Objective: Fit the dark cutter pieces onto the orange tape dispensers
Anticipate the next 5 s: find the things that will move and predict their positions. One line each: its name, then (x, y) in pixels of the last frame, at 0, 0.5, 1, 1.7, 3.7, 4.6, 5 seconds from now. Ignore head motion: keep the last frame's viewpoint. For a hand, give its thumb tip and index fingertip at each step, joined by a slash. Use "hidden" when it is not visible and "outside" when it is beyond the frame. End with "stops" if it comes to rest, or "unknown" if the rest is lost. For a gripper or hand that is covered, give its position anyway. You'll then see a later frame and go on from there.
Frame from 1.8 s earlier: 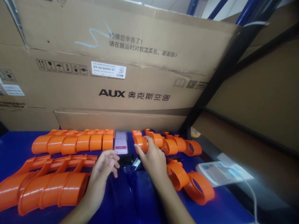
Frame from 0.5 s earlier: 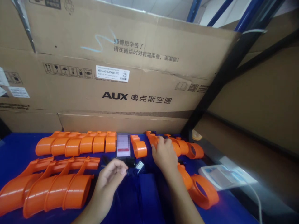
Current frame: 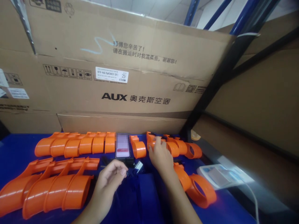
orange tape dispenser: (152, 141) (154, 130) (134, 156) (130, 183) hidden (118, 192) (130, 194)
black cutter piece: hidden hidden (122, 130) (127, 147) hidden (119, 149) (128, 157)
serrated metal blade: hidden hidden hidden (127, 143) hidden (119, 145) (128, 152)
translucent blue plastic guard: hidden (152, 119) (126, 141) hidden hidden hidden (135, 165)
left hand: (124, 167)/(126, 171) (124, 166)/(126, 167) (117, 159)/(113, 141) (121, 157)/(118, 144) unknown
right hand: (152, 145)/(155, 140) (155, 141)/(159, 141) (131, 179)/(144, 179) (134, 155)/(132, 155) (130, 165)/(127, 154) (133, 163)/(133, 148) (137, 164)/(135, 147)

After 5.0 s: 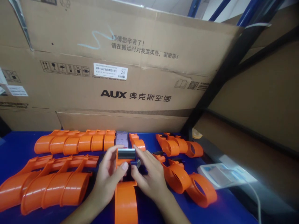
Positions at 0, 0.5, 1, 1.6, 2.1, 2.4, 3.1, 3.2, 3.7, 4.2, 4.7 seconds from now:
orange tape dispenser: (125, 194) (125, 195) (125, 195) (122, 195) (125, 197) (124, 198) (126, 200) (126, 200) (125, 201) (117, 199) (115, 199)
black cutter piece: (126, 155) (126, 157) (126, 157) (122, 155) (123, 157) (124, 158) (125, 161) (125, 161) (125, 162) (119, 160) (116, 156)
serrated metal blade: (126, 150) (126, 152) (126, 152) (122, 150) (123, 152) (123, 153) (125, 157) (125, 156) (124, 157) (119, 154) (116, 150)
translucent blue plastic guard: (133, 163) (133, 165) (133, 165) (129, 164) (131, 165) (132, 166) (134, 169) (134, 169) (135, 169) (144, 156) (133, 168)
left hand: (126, 160)/(123, 147) (130, 162)/(127, 150) (130, 161)/(126, 151) (126, 157)/(124, 153) (127, 159)/(125, 157) (128, 163)/(126, 156) (128, 158)/(129, 153) (128, 158)/(129, 156) (127, 160)/(127, 163) (120, 157)/(122, 156) (118, 153)/(120, 153)
right hand: (136, 162)/(134, 145) (135, 165)/(132, 146) (134, 165)/(132, 145) (135, 164)/(133, 146) (136, 164)/(133, 148) (137, 166)/(132, 151) (136, 168)/(132, 154) (136, 168)/(131, 154) (136, 168)/(131, 154) (147, 155)/(141, 152) (137, 163)/(133, 164)

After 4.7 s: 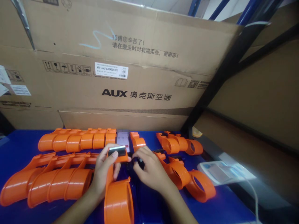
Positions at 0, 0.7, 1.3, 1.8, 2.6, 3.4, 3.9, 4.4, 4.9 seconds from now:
orange tape dispenser: (117, 193) (122, 194) (124, 194) (121, 193) (121, 189) (122, 189) (123, 190) (126, 196) (127, 197)
black cutter piece: (117, 152) (122, 155) (132, 156) (144, 147) (133, 153) (134, 155) (133, 154) hidden hidden
serrated metal blade: (117, 147) (122, 150) (123, 151) (121, 149) (117, 147) (118, 147) (119, 147) (127, 155) (128, 156)
translucent blue plastic guard: (134, 165) hidden hidden (134, 175) stops
left hand: (119, 150)/(121, 150) (124, 154)/(125, 152) (125, 154)/(125, 153) (123, 153)/(124, 153) (120, 149)/(121, 147) (121, 150)/(121, 148) (121, 150)/(121, 150) (130, 159)/(129, 158) (131, 161)/(133, 158)
right hand: (138, 159)/(134, 161) (139, 158)/(135, 147) (137, 160)/(133, 152) (148, 150)/(146, 143) (136, 155)/(133, 152) (136, 158)/(134, 156) (136, 156)/(134, 154) (138, 156)/(134, 156) (136, 156)/(136, 159)

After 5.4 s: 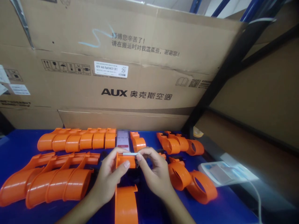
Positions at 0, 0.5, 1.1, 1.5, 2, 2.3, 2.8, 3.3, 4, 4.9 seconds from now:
orange tape dispenser: (126, 196) (122, 194) (121, 193) (121, 193) (119, 181) (122, 163) (156, 134) (151, 139) stops
orange tape dispenser: (179, 174) (179, 174) (179, 174) (179, 174) (179, 174) (179, 174) (179, 174) (179, 174) (179, 174) (171, 183)
serrated metal blade: (130, 154) (147, 145) (134, 157) hidden hidden hidden hidden hidden hidden hidden
left hand: (129, 160)/(128, 157) (123, 154)/(124, 151) (121, 152)/(122, 150) (121, 152)/(122, 150) (111, 143)/(114, 142) (103, 140)/(102, 135) (111, 143)/(110, 135) (113, 145)/(113, 139) (115, 145)/(117, 142) (122, 152)/(124, 150)
right hand: (139, 154)/(137, 156) (154, 144)/(152, 148) (137, 153)/(136, 159) (135, 158)/(131, 160) (138, 155)/(134, 154) (128, 184)/(130, 153) (154, 140)/(168, 130) (148, 140)/(155, 132) (155, 145)/(155, 140) (172, 179)/(168, 168)

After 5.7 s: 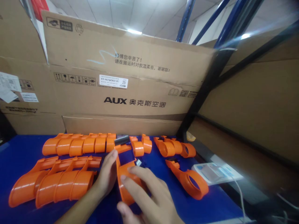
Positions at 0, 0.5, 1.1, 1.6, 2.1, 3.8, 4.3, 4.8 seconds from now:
orange tape dispenser: (128, 179) (133, 177) (132, 172) (134, 174) (135, 172) hidden (124, 178) (129, 176)
left hand: (116, 150)/(124, 152) (126, 155)/(127, 147) (124, 153)/(122, 143) stops
right hand: (124, 199)/(124, 179) (136, 146)/(134, 151) (134, 156)/(139, 164) (134, 157)/(136, 164) (135, 157)/(138, 164) (149, 157)/(145, 158) (146, 164)/(145, 168) (142, 159)/(148, 166)

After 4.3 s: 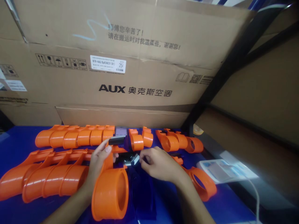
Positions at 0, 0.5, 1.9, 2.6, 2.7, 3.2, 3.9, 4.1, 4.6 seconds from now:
orange tape dispenser: (109, 187) (115, 190) (117, 191) (126, 189) (125, 189) (122, 189) (122, 189) (120, 186) (118, 186)
left hand: (112, 144)/(115, 141) (117, 147)/(118, 140) (120, 150)/(120, 141) (130, 160)/(127, 146) (129, 160)/(127, 146) (128, 158)/(126, 146) (128, 157)/(127, 146) (126, 154)/(126, 144) (124, 151)/(123, 145)
right hand: (145, 160)/(144, 164) (141, 155)/(147, 163) (142, 149)/(146, 161) (134, 159)/(130, 142) (134, 159)/(130, 142) (133, 160)/(130, 139) (133, 160)/(129, 139) (130, 160)/(129, 137) (133, 158)/(128, 136)

